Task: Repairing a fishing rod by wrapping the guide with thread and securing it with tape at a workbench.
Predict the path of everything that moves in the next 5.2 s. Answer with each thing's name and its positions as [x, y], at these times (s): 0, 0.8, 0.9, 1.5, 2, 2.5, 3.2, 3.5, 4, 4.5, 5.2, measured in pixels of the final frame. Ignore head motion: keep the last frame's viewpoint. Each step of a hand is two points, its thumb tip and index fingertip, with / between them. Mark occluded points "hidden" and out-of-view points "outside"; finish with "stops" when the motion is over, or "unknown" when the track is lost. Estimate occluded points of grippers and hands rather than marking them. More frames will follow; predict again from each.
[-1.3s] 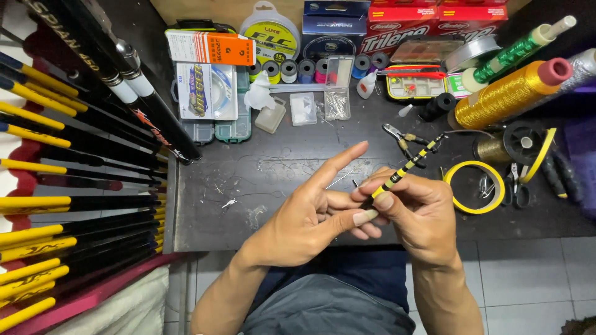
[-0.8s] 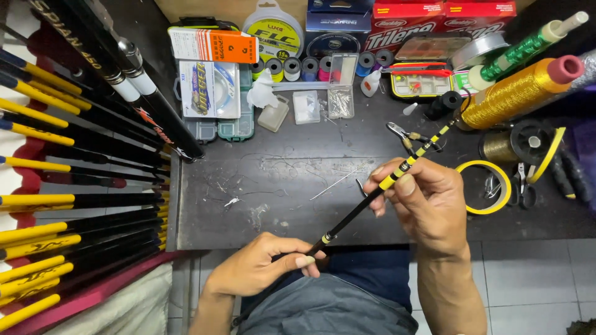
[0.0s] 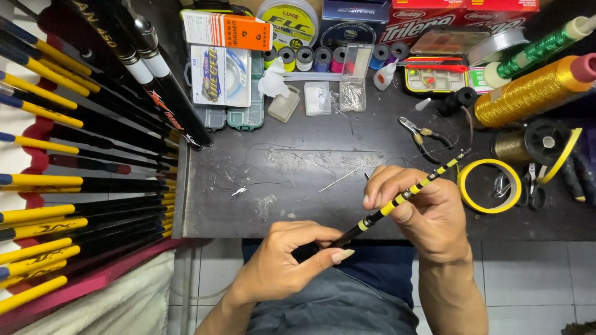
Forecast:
black fishing rod with yellow bands: [371, 221] [370, 221] [371, 221] [369, 221] [369, 221] [368, 219] [368, 218] [368, 214] [368, 217] [370, 213] [367, 207]
left hand: [344, 254]/[345, 241] [346, 254]/[345, 239] [348, 255]/[347, 240] [348, 254]/[345, 240] [348, 254]/[346, 239] [343, 249]/[349, 241] [349, 246]/[349, 237] [352, 241]/[344, 233] [355, 235]/[343, 230] [353, 234]/[351, 220] [351, 229]/[344, 215]
right hand: [396, 210]/[379, 205] [392, 213]/[370, 214] [396, 213]/[378, 213] [391, 213]/[365, 212] [390, 210]/[363, 214] [387, 209]/[363, 210] [382, 212]/[373, 217] [383, 208]/[367, 197] [385, 213]/[374, 204] [386, 205]/[375, 198] [381, 200]/[376, 198]

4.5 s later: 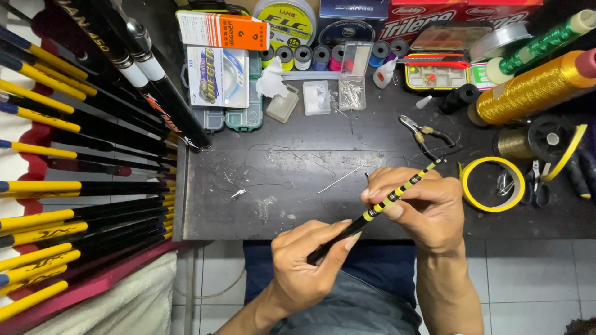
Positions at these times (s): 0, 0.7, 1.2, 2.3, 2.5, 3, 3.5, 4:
black fishing rod with yellow bands: [370, 215] [366, 210] [367, 210] [344, 167] [356, 165] [365, 169] [374, 187] [398, 158]
left hand: [352, 237]/[350, 222] [350, 231]/[343, 217] [350, 234]/[345, 219] [333, 195]/[324, 189] [344, 196]/[330, 186] [302, 195]/[311, 174] [247, 252]/[268, 238] [265, 303]/[268, 305]
right hand: [386, 207]/[374, 201] [380, 202]/[375, 200] [381, 201]/[378, 200] outside outside [346, 202]/[342, 181] [460, 91]/[441, 99] [579, 19]/[499, 37]

